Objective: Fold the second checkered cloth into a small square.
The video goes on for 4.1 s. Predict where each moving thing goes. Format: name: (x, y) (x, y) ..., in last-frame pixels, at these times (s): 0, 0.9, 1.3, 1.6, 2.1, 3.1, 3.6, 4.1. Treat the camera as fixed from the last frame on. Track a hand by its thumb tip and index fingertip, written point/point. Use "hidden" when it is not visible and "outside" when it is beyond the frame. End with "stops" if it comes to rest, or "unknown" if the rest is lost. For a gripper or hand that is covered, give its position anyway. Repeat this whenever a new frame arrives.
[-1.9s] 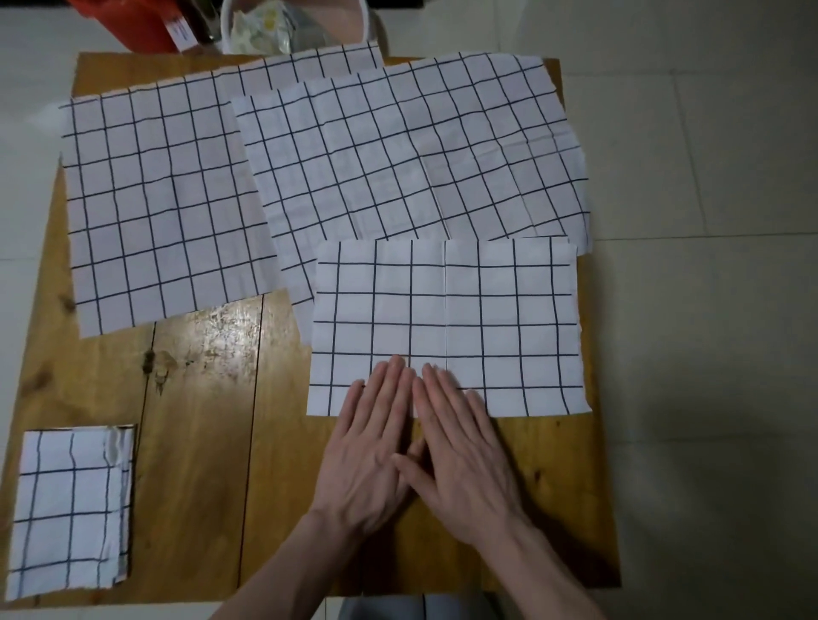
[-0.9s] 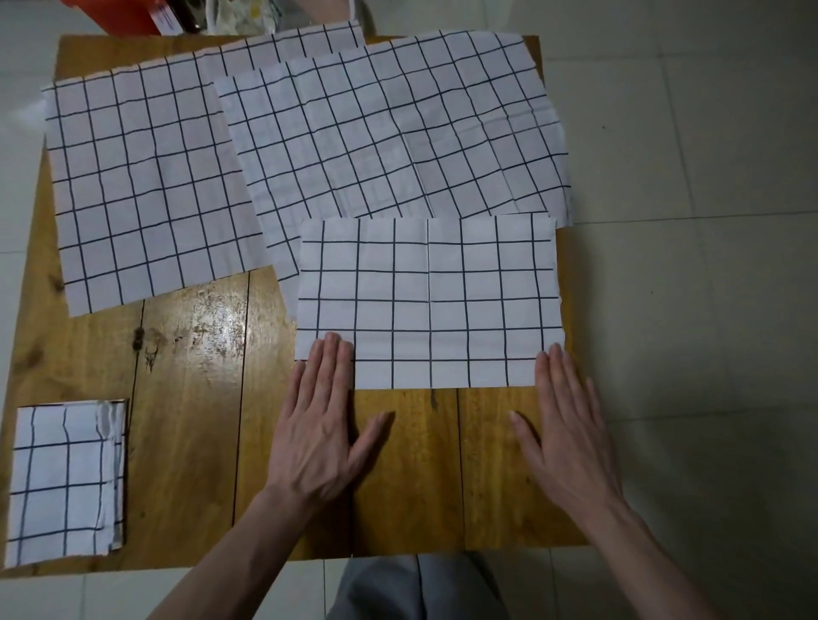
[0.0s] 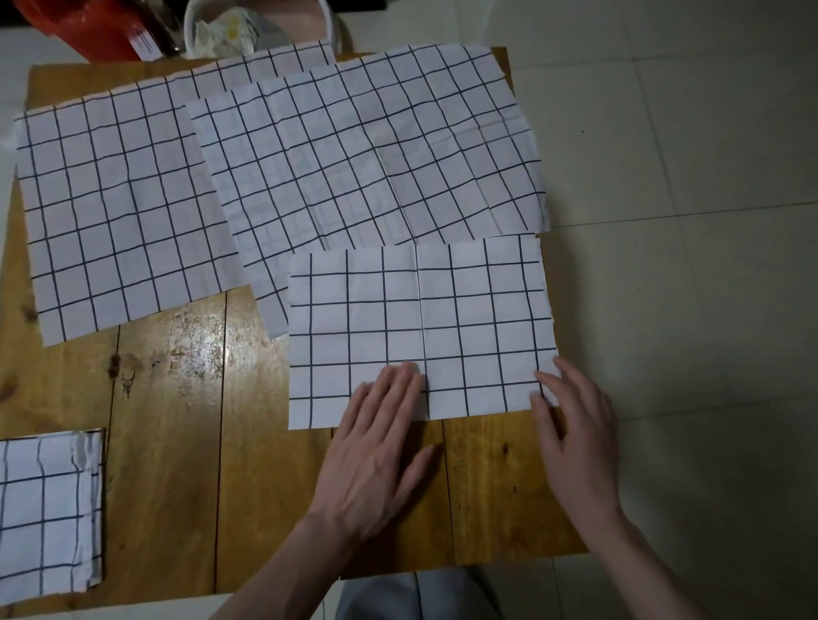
white checkered cloth: (422, 332) (431, 332) (437, 330) (423, 323) (375, 315) (362, 328) (372, 311) (384, 325)
left hand: (432, 441)/(414, 375) (441, 437)/(427, 375) (444, 435)/(428, 373) (438, 431)/(423, 370) (342, 416)/(311, 358) (324, 420)/(299, 370) (383, 427)/(373, 371) (364, 402)/(345, 349)
right hand: (538, 393)/(538, 374) (556, 375)/(566, 372) (569, 372)/(575, 365) (517, 366)/(518, 346) (363, 373)/(365, 336) (407, 340)/(383, 311) (412, 363)/(417, 324) (393, 422)/(407, 371)

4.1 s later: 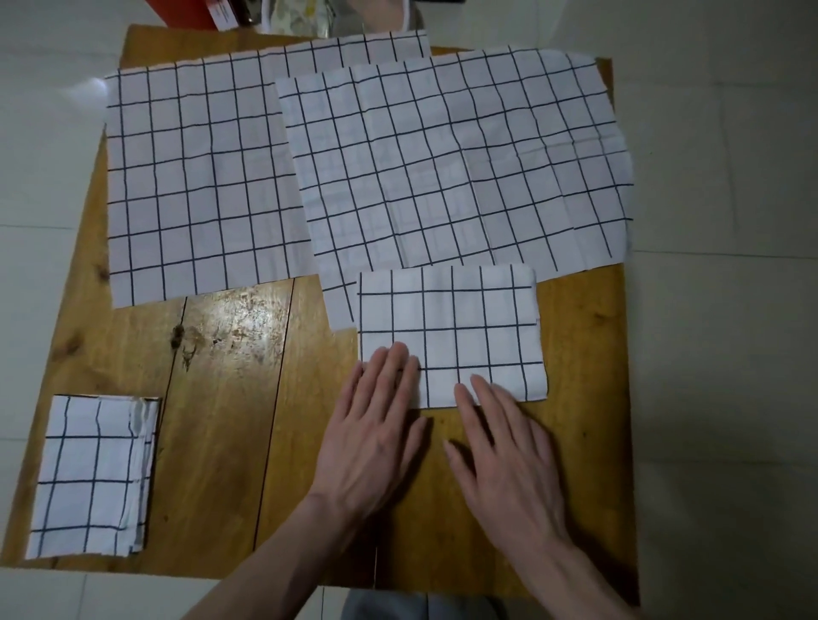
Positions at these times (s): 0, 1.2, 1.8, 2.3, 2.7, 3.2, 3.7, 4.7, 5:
white checkered cloth: (450, 336) (449, 339) (449, 339) (449, 339) (449, 339) (449, 339) (453, 340) (464, 352) (445, 351)
left hand: (421, 413)/(407, 356) (445, 475)/(422, 399) (425, 484)/(392, 401) (422, 480)/(385, 401) (428, 443)/(395, 392) (453, 442)/(438, 380) (455, 442)/(438, 382) (486, 452)/(473, 394) (435, 431)/(411, 371)
right hand: (450, 439)/(467, 387) (455, 460)/(460, 397) (512, 446)/(529, 387) (505, 441)/(528, 385) (511, 406)/(527, 369) (522, 373)/(555, 354) (515, 377)/(545, 358) (522, 398)/(514, 385) (477, 415)/(479, 371)

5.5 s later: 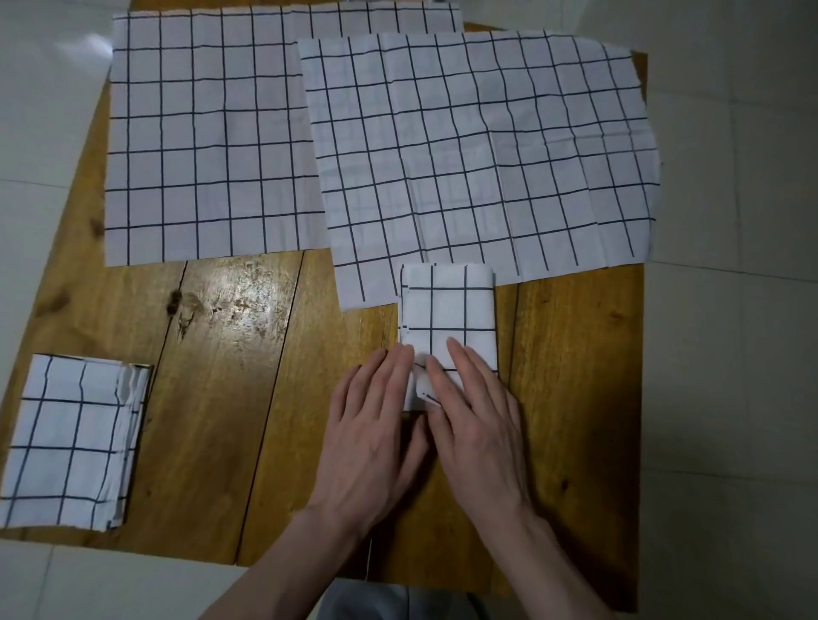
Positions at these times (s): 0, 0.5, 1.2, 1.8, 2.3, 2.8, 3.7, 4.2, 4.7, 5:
white checkered cloth: (449, 337) (444, 335) (454, 347) (445, 344) (444, 345) (444, 345) (439, 409) (438, 401) (286, 431) (202, 446)
left hand: (420, 415)/(403, 350) (404, 418)/(409, 363) (432, 415)/(429, 363) (428, 448)/(417, 380) (418, 451)/(396, 379) (412, 456)/(391, 380) (425, 416)/(368, 381) (390, 399)/(402, 398) (234, 411)/(240, 396) (155, 419)/(161, 407)
right hand: (433, 402)/(434, 357) (477, 365)/(464, 327) (460, 413)/(483, 368) (423, 449)/(437, 385) (464, 449)/(479, 384) (490, 421)/(501, 376) (453, 394)/(467, 379) (456, 401)/(463, 381) (327, 420)/(332, 425) (258, 432)/(253, 446)

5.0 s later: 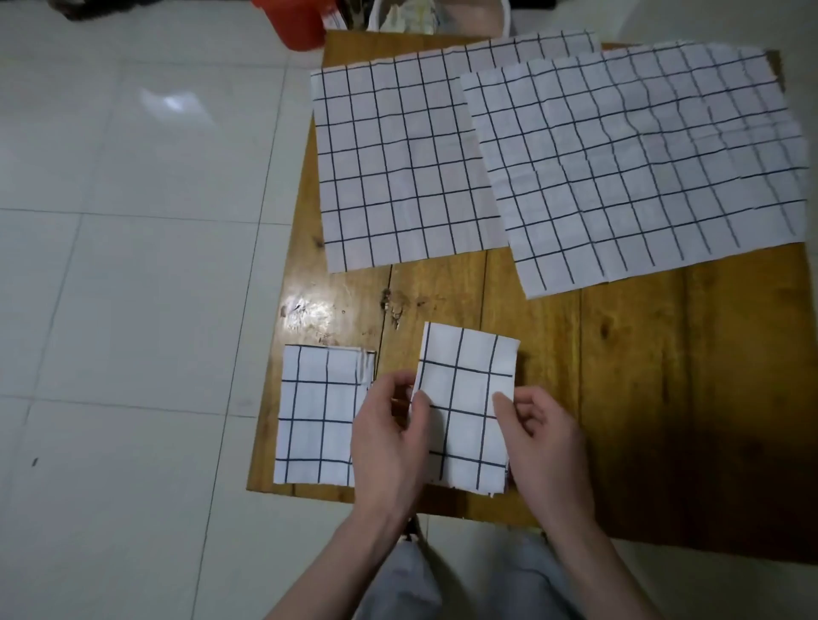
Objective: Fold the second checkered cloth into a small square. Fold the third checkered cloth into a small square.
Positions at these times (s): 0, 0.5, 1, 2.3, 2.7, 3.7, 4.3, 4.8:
left hand: (418, 387)/(424, 377) (415, 411)/(416, 407) (407, 422)/(401, 429) unknown
right hand: (497, 397)/(499, 408) (483, 413)/(486, 411) (485, 431)/(503, 413) unknown

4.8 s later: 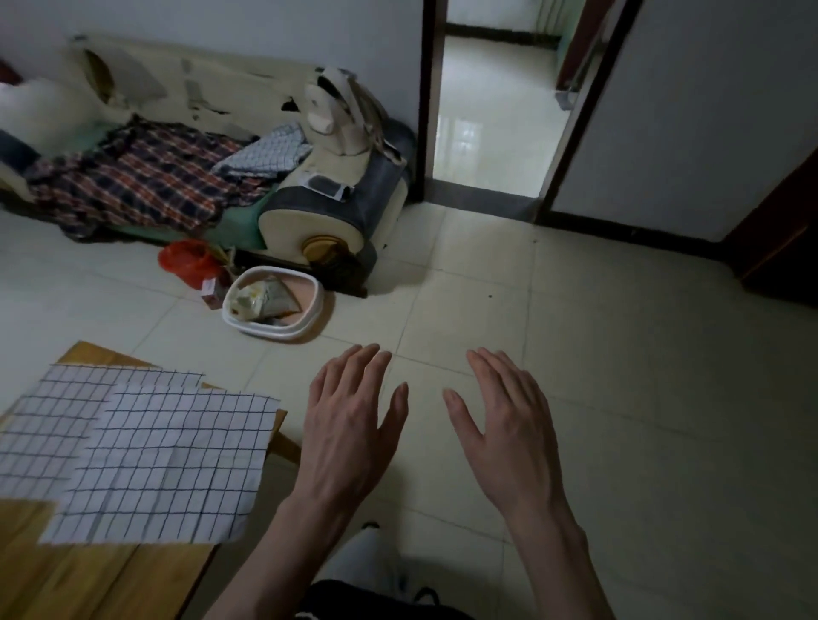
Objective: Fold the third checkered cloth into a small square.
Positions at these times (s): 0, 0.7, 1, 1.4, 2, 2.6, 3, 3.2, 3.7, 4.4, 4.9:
left hand: (400, 387)/(383, 355) (295, 221)/(278, 209) (258, 207)/(240, 202) (201, 191)/(183, 198) (135, 204)/(113, 222) (47, 286)/(26, 314) (37, 330)/(21, 362) (33, 349)/(22, 381) (88, 407)/(76, 433) (169, 461)/(152, 478) (181, 461)/(166, 486)
right hand: (454, 390)/(472, 352) (324, 209)/(334, 189) (278, 191)/(282, 171) (231, 160)/(227, 147) (152, 169)/(134, 161) (42, 252)/(4, 255) (16, 302)/outside (17, 324)/outside (85, 388)/(51, 409) (170, 432)/(156, 447) (160, 451)/(139, 471)

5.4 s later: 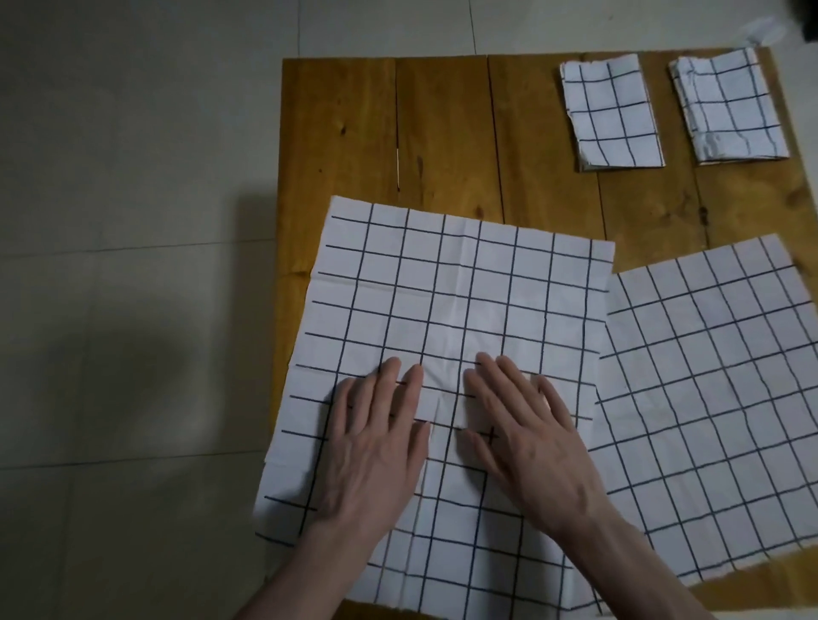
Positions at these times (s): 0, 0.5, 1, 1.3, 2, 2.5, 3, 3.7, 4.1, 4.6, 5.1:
white checkered cloth: (438, 412) (442, 405) (441, 401) (438, 338) (478, 302) (475, 365) stops
left hand: (423, 419)/(410, 367) (390, 409)/(394, 378) (392, 403)/(395, 399) (362, 329)/(369, 324) (329, 392)/(383, 355) (375, 477)/(407, 439) (438, 429)/(418, 376) (423, 440)/(369, 371) (408, 439)/(348, 371) (418, 457)/(452, 387) (476, 457)/(461, 393)
right hand: (475, 430)/(477, 369) (482, 403)/(469, 369) (495, 395)/(490, 389) (536, 328)/(527, 327) (602, 402)/(573, 370) (585, 466)/(548, 419) (456, 442)/(463, 384) (542, 432)/(576, 374) (565, 423)/(609, 372) (557, 422)/(625, 372) (567, 419)/(624, 382)

